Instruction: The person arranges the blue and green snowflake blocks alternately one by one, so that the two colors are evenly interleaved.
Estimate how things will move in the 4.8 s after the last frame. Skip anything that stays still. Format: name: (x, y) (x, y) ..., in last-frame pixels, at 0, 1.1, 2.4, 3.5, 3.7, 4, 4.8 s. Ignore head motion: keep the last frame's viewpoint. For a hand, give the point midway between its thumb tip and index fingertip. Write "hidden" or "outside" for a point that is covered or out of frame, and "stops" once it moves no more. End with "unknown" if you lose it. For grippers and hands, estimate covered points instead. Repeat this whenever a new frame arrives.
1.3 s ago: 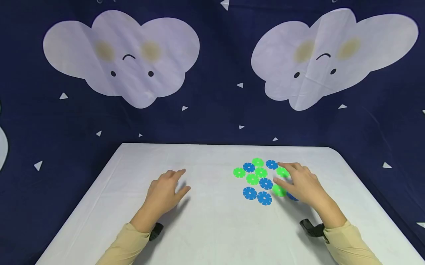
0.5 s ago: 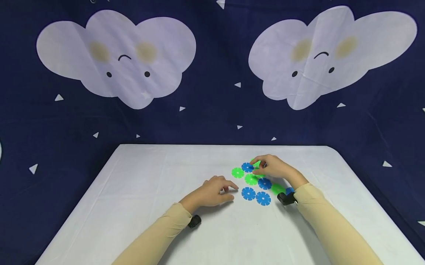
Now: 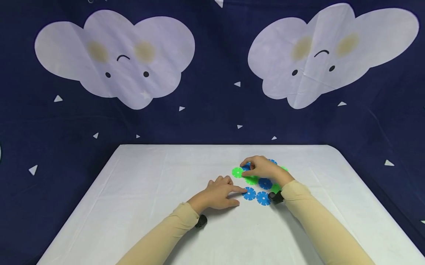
blue snowflake block: (249, 194) (246, 196) (245, 198) (240, 198) (239, 199) (236, 200) (158, 175)
left hand: (244, 199) (241, 198) (247, 201) (244, 201) (243, 203) (239, 204) (162, 175)

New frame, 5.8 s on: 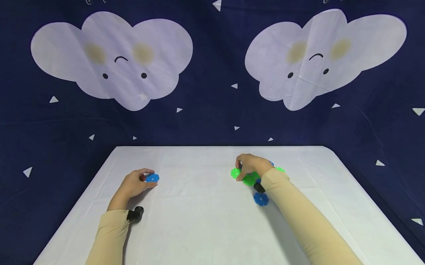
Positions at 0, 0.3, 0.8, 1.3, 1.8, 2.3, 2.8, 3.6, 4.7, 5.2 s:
green snowflake block: (236, 173) (236, 173) (235, 172) (235, 172) (234, 173) (224, 172) (194, 173) (169, 178) stops
right hand: (239, 175) (239, 175) (237, 175) (237, 175) (236, 176) (225, 173) (194, 175) (171, 181) (167, 179) (167, 179)

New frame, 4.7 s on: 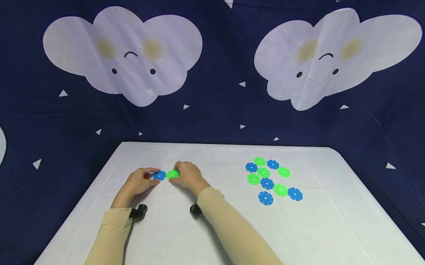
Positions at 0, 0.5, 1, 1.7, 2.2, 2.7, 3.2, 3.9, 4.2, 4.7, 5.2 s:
left hand: (159, 177) (159, 177) (159, 177) (159, 177) (159, 175) (161, 175) (173, 171) (175, 175) stops
right hand: (172, 176) (173, 176) (173, 176) (173, 176) (173, 175) (175, 176) (213, 162) (251, 165) stops

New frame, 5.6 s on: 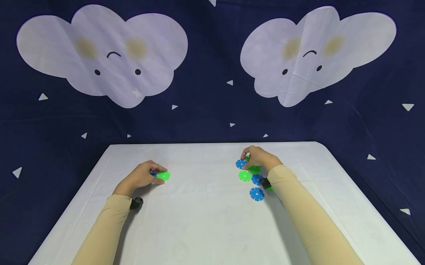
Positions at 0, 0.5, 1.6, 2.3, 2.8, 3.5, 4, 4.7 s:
blue snowflake block: (242, 163) (241, 164) (240, 164) (240, 163) (240, 163) (241, 164) (238, 163) (216, 165)
right hand: (243, 165) (243, 165) (244, 165) (242, 164) (241, 165) (242, 166) (238, 165) (217, 167)

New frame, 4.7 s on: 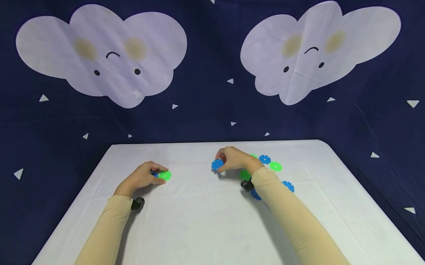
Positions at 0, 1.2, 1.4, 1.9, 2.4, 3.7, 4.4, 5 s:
blue snowflake block: (217, 165) (181, 174) stops
left hand: (167, 176) (167, 176) (167, 176) (167, 177) (167, 176) (167, 177) (168, 177) (176, 174)
right hand: (218, 166) (181, 177) (179, 177) (178, 176) (178, 176) (178, 176) (188, 173) (222, 170)

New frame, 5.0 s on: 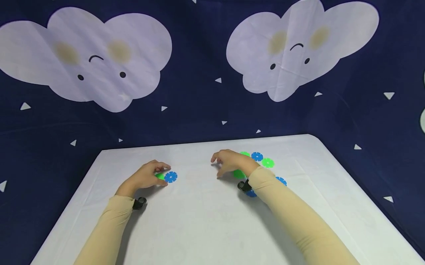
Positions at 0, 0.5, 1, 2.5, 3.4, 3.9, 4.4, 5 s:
green snowflake block: (239, 174) (239, 174) (238, 172) (238, 172) (238, 172) (236, 172) (224, 171) (206, 172)
right hand: (215, 170) (231, 172) (236, 174) (239, 175) (237, 175) (235, 174) (223, 173) (205, 174)

